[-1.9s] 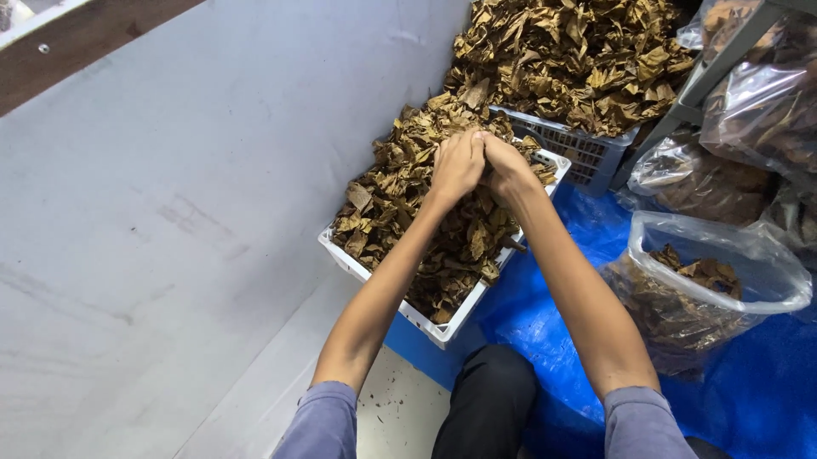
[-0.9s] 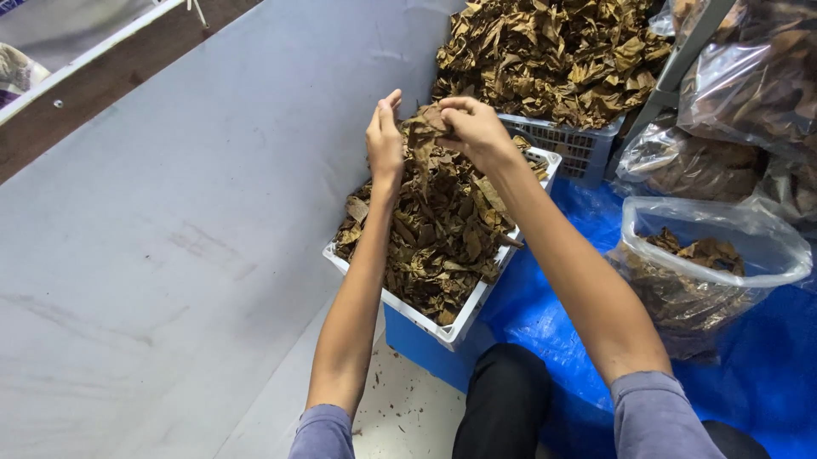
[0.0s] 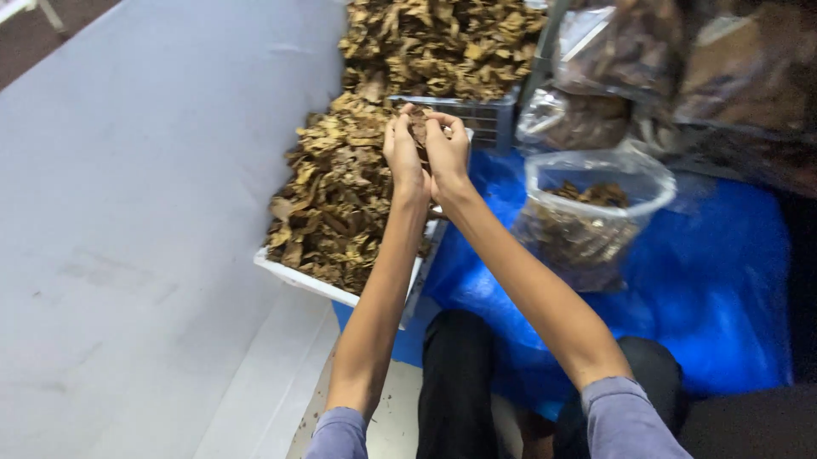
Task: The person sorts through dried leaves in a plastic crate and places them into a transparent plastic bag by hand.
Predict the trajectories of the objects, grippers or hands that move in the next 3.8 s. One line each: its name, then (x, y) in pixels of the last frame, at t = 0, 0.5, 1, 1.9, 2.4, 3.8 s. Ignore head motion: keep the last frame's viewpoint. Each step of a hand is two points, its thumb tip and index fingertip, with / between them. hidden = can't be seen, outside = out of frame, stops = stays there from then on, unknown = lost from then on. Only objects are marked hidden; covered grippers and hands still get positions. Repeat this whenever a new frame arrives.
handful of dried brown leaves: (421, 130) (593, 134) (570, 180) hidden hidden hidden
open transparent plastic bag of leaves: (590, 217) (590, 217) (590, 217) (582, 244) (557, 234) (615, 263)
left hand: (413, 110)/(415, 101) (583, 116)/(586, 106) (562, 159)/(555, 144) (599, 246)/(613, 236) (581, 241)/(591, 225) (578, 251)/(575, 224)
right hand: (427, 122)/(427, 114) (595, 135)/(595, 134) (576, 183)/(578, 178) (635, 230)/(632, 224) (603, 255)/(608, 230) (630, 278)/(658, 260)

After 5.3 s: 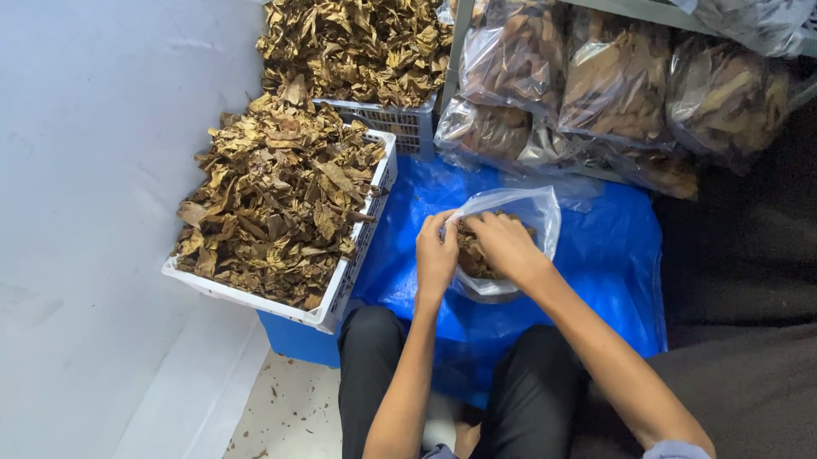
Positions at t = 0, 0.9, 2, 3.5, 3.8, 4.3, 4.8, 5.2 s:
open transparent plastic bag of leaves: (502, 245) (502, 246) (493, 241) (499, 253) (493, 252) (493, 244) (474, 248) (474, 248)
left hand: (453, 223)/(460, 213) (459, 221)/(468, 209) (453, 201)/(465, 193) (474, 274)/(450, 243) (471, 274)/(448, 241) (465, 229)/(443, 210) (357, 253)/(344, 236) (313, 266)/(329, 271)
right hand: (464, 253)/(471, 233) (472, 260)/(469, 222) (475, 263)/(477, 225) (466, 264)/(460, 218) (466, 263)/(468, 237) (487, 225)/(482, 203) (427, 195)/(424, 175) (355, 191)/(377, 185)

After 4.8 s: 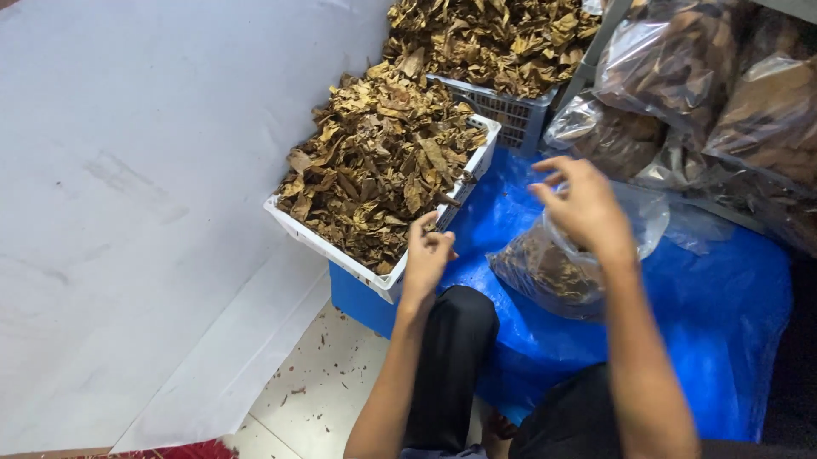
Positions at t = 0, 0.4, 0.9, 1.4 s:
left hand: (451, 233)/(439, 215) (406, 237)/(414, 246) (393, 212)/(383, 216) (389, 187)/(393, 191)
right hand: (538, 191)/(538, 170) (453, 175)/(474, 174) (413, 185)/(436, 174) (399, 198)/(407, 173)

